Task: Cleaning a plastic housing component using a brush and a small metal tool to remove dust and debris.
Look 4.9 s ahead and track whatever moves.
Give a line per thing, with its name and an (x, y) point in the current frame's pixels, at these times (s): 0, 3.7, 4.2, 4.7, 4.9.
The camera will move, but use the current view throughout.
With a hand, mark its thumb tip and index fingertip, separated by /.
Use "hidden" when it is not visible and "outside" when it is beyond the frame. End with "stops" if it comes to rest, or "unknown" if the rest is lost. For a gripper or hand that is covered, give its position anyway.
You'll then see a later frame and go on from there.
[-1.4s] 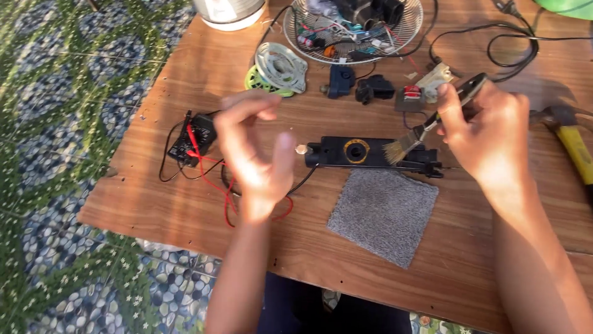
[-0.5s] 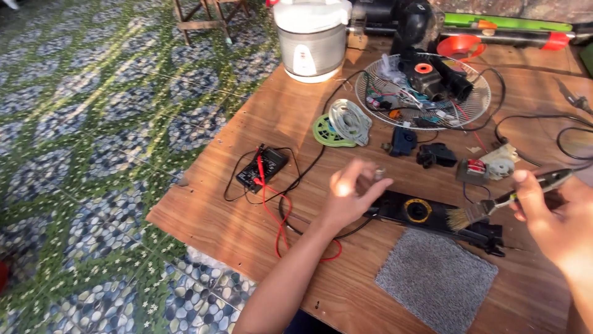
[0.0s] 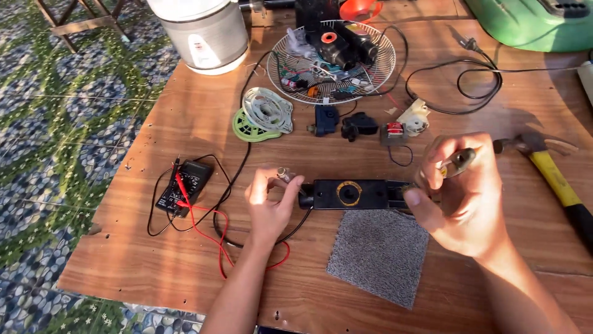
paintbrush with black and yellow handle: (445, 171) hidden hidden (465, 220) (476, 145)

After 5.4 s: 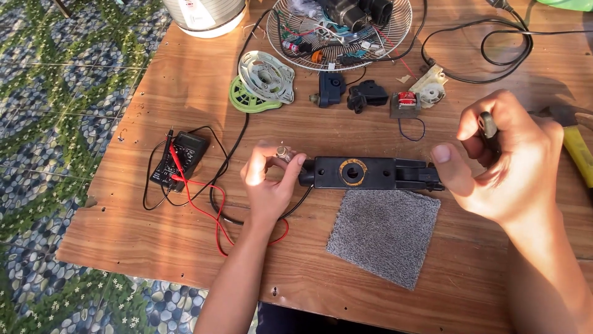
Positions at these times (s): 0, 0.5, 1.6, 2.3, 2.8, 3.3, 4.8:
paintbrush with black and yellow handle: (488, 135) (484, 153) (456, 117) (492, 124) (576, 280) hidden (491, 159)
right hand: (439, 140)/(469, 141) (500, 96)/(493, 112) (462, 104)/(461, 111) (402, 160)/(388, 156) (352, 269)/(366, 250) outside (514, 128)/(513, 126)

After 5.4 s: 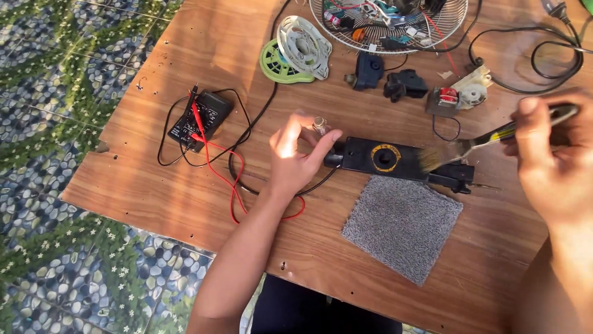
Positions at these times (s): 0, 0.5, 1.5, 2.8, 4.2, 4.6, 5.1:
paintbrush with black and yellow handle: (491, 137) (498, 123) (445, 142) (465, 132) (460, 133) (480, 133) (478, 143)
long black plastic housing with yellow ring: (401, 161) (401, 155) (407, 158) (405, 152) stops
left hand: (337, 134)/(314, 128) (332, 130)/(334, 117) (346, 139)/(330, 138) (340, 130)/(335, 125) (331, 124)/(336, 115) (333, 125)/(336, 116) (336, 129)/(338, 129)
right hand: (531, 104)/(529, 113) (532, 104)/(534, 112) (494, 112)/(484, 121) (478, 122)/(486, 115) (482, 118)/(484, 120) (502, 112)/(498, 122) (493, 113)/(497, 120)

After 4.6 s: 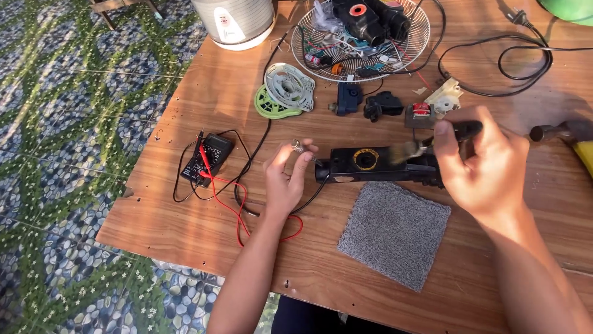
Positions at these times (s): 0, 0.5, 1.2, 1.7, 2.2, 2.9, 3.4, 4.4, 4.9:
paintbrush with black and yellow handle: (428, 143) (424, 152) (447, 155) (441, 158) (418, 151) (434, 140) (418, 143) (420, 149) (427, 148)
small metal tool: (297, 147) (305, 148) (293, 151) (304, 150) (304, 151) (306, 155) (308, 149) stops
left hand: (309, 151)/(311, 143) (312, 154)/(315, 154) (306, 153)/(297, 152) (312, 154)/(308, 153) (312, 157)/(309, 151) (318, 159)/(309, 156) (317, 156)/(316, 149) stops
right hand: (440, 124)/(441, 132) (430, 126)/(435, 131) (443, 137)/(445, 131) (442, 138)/(443, 133) (435, 133)/(436, 133) (445, 118)/(452, 130) (436, 125)/(440, 128) (442, 122)/(445, 130) (448, 121)/(447, 130)

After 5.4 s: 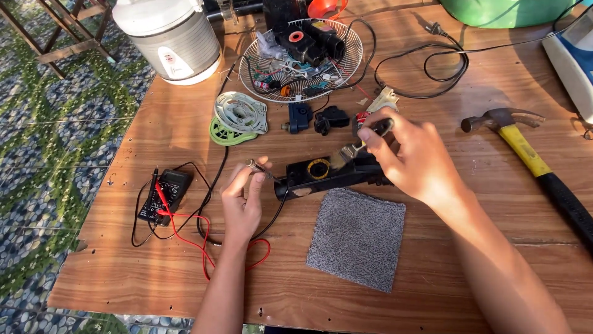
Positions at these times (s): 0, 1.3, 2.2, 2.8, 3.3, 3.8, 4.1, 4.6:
paintbrush with black and yellow handle: (359, 145) (353, 147) (363, 158) (363, 154) (363, 153) (369, 156) (358, 162) (369, 148)
left hand: (262, 172)/(266, 166) (261, 172)/(267, 166) (274, 177)/(266, 178) (265, 176)/(264, 172) (269, 177)/(268, 166) (268, 174)/(261, 170) (269, 177)/(258, 178) (271, 180)/(260, 182)
right hand: (370, 128)/(370, 132) (365, 132)/(359, 132) (368, 141)/(369, 148) (363, 143)/(363, 144) (366, 145)/(361, 149) (367, 141)/(369, 148) (362, 146)/(363, 151) (371, 136)/(373, 140)

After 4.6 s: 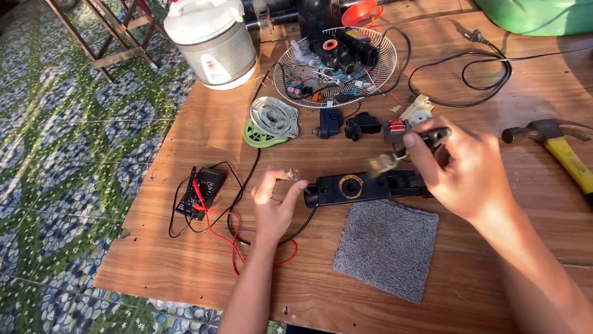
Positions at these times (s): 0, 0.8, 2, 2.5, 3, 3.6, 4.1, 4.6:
paintbrush with black and yellow handle: (405, 153) (401, 156) (385, 161) (387, 163) (392, 168) (401, 156) (391, 160) (393, 158)
left hand: (304, 180)/(293, 181) (298, 177)/(295, 170) (298, 176)/(291, 172) (297, 177)/(287, 177) (302, 179)/(292, 175) (297, 178)/(293, 168) (302, 178)/(292, 175) (302, 180)/(302, 177)
right hand: (407, 141)/(410, 145) (408, 135)/(410, 144) (398, 140)/(400, 144) (396, 145)/(399, 147) (402, 142)/(404, 148) (410, 138)/(413, 145) (399, 142)/(402, 145) (402, 142)/(403, 141)

